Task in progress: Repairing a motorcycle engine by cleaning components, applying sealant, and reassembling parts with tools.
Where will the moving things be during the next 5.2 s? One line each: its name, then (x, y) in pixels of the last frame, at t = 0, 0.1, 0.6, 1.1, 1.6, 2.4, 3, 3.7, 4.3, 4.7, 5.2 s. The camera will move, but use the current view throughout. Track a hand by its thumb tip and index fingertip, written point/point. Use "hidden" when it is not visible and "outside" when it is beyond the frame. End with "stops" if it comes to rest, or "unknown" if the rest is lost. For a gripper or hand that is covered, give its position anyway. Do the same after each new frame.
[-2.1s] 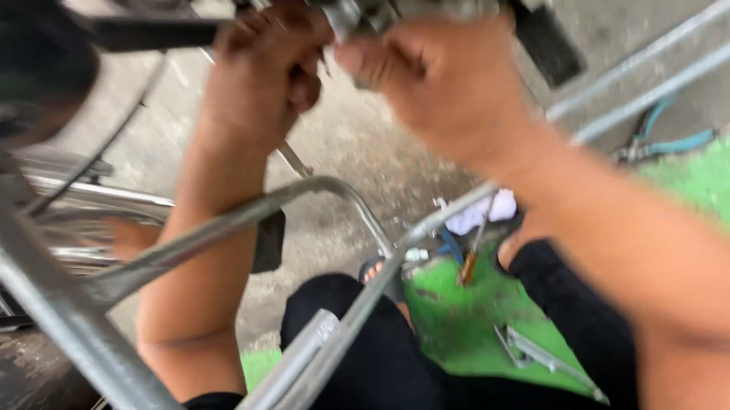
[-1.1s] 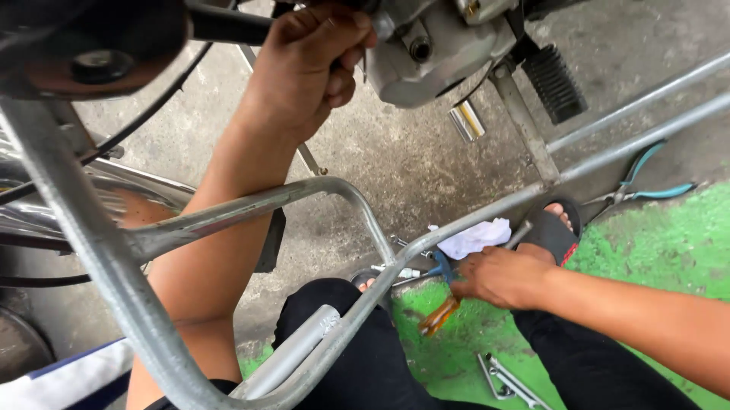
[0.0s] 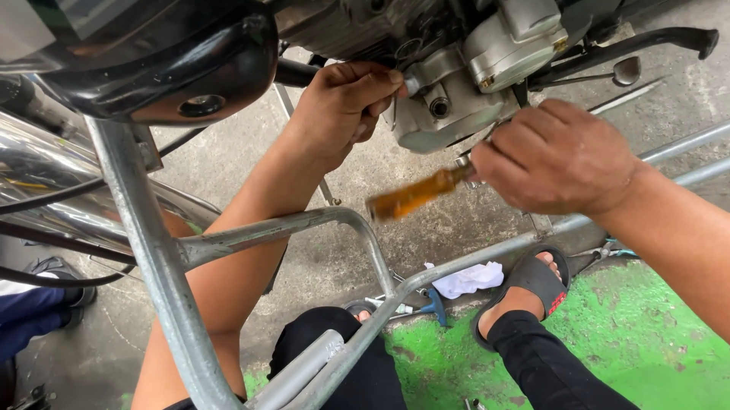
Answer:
orange-handled screwdriver: (502, 154) (517, 120) (522, 121) (523, 123) (523, 122) (505, 169) (514, 128) (516, 255) (427, 270) stops
thin metal hex key: (395, 112) (395, 109) (396, 110) (395, 106) (397, 105) (398, 105) (400, 103) (404, 102) (405, 102) (403, 87) (402, 79)
left hand: (395, 78)/(401, 93) (396, 76)/(402, 91) (394, 74)/(402, 90) (393, 76)/(398, 91) (395, 76)/(399, 91) (397, 75)/(401, 92) (397, 72)/(403, 85) (399, 69)/(405, 82) (401, 68)/(407, 83) stops
right hand: (480, 152)/(485, 152) (479, 122)/(507, 127) (475, 122)/(506, 130) (496, 105)/(522, 135) (490, 110)/(524, 133) (469, 170)/(507, 167) (486, 118)/(514, 136) (497, 261)/(507, 249) (427, 217)/(447, 245) (399, 106)/(391, 117) (388, 95)/(380, 110)

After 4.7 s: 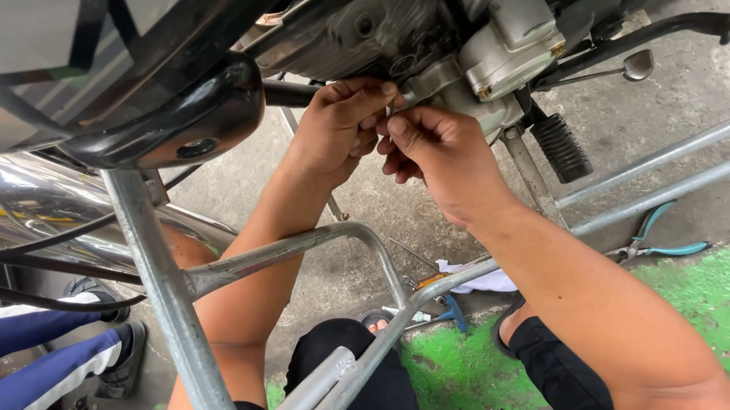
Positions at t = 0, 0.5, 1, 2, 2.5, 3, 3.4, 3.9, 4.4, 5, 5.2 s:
thin metal hex key: (388, 112) (385, 105) (375, 98) (362, 88) (365, 86) (386, 118) (651, 369) (524, 262) (516, 273) stops
left hand: (389, 88)/(395, 103) (389, 86)/(391, 110) (373, 79)/(367, 116) (330, 108)/(326, 89) (331, 106)/(328, 89) (305, 161)/(317, 150) (282, 259)/(297, 262) (255, 382)/(269, 357) outside outside outside
right hand: (389, 127)/(382, 138) (377, 117)/(371, 132) (362, 104)/(351, 121) (349, 88)/(335, 100) (347, 86)/(333, 99) (374, 138)/(366, 155) (701, 400)/outside (542, 275)/(538, 272) (534, 221)/(554, 200) (395, 90)/(424, 85) (394, 92)/(421, 87)

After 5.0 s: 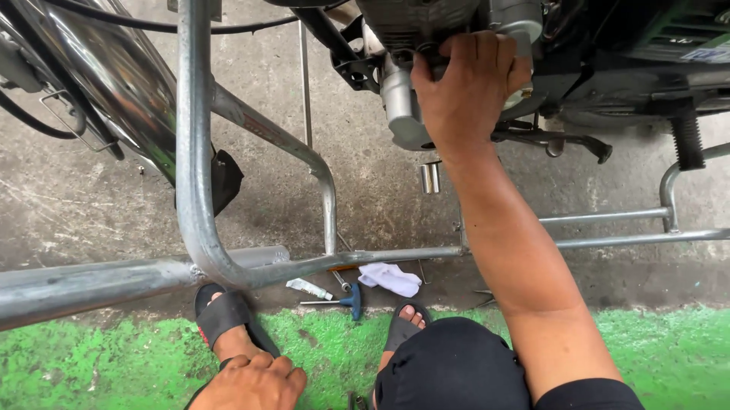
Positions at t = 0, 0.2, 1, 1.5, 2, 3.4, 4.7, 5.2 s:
left hand: (285, 396)/(289, 384) (324, 377)/(323, 371) (422, 82)/(416, 56) (433, 58)/(420, 64) (429, 56)/(421, 58) (425, 56)/(422, 64) stops
right hand: (421, 57)/(447, 60) (421, 57)/(446, 59) (443, 55)/(452, 55) (451, 53)/(445, 54) (452, 54)/(444, 55) (451, 51)/(443, 57) (444, 51)/(445, 56) (443, 55)/(446, 57)

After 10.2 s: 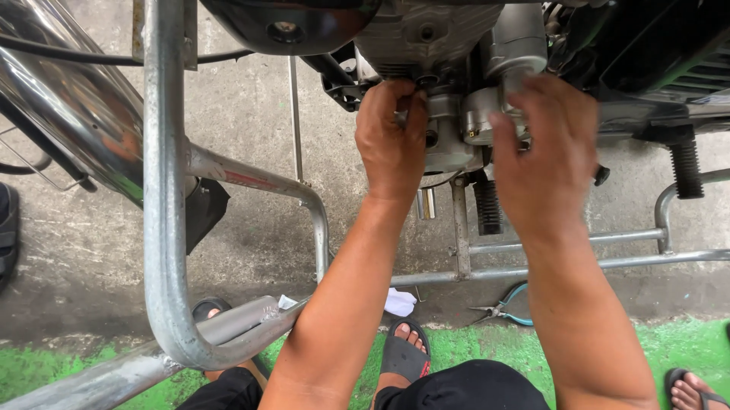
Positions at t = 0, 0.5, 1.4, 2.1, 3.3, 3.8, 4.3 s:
white cloth rag: (399, 302) (399, 302) (470, 282) (431, 106) (429, 113) (431, 90) (421, 108)
left hand: (416, 98)/(415, 99) (447, 194)/(436, 183) (464, 286)/(458, 283) (411, 98)/(415, 80) (415, 106)/(417, 101) (427, 109)/(427, 86) (409, 110)/(412, 97)
right hand: (498, 108)/(510, 100) (433, 333)/(434, 332) (489, 250)/(483, 252) (445, 88)/(435, 87) (445, 90)/(438, 80) (441, 94)/(440, 92) (429, 94)/(423, 92)

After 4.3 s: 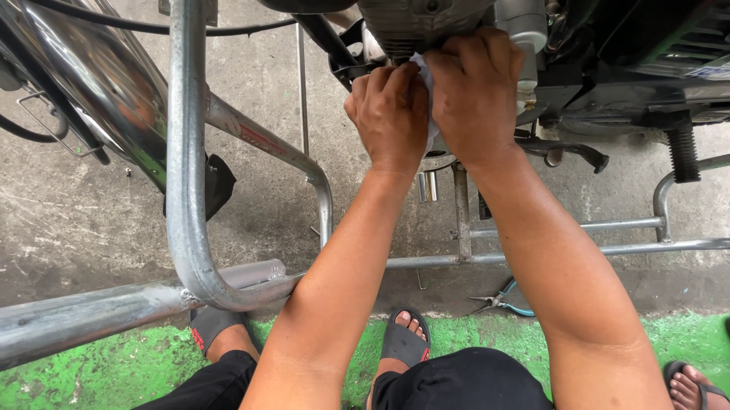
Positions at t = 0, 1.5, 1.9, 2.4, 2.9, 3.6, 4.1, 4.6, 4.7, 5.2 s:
white cloth rag: (425, 85) (434, 89) (429, 84) (427, 81) (423, 81) (420, 69) (426, 72) stops
left hand: (415, 82)/(418, 70) (424, 106)/(430, 98) (414, 74)/(414, 61) (415, 77)/(417, 70) (403, 74)/(408, 66) (416, 83)/(423, 70) (415, 87)/(423, 61) (413, 92)/(421, 68) (413, 94)/(420, 72) (416, 101)/(436, 72)
right hand: (435, 61)/(429, 59) (450, 95)/(452, 93) (455, 65)/(448, 62) (448, 66)/(450, 77) (450, 71)/(449, 68) (436, 68)/(430, 63) (448, 66)/(453, 76) (450, 72)/(441, 60) (452, 73)/(439, 57) (448, 70)/(450, 73)

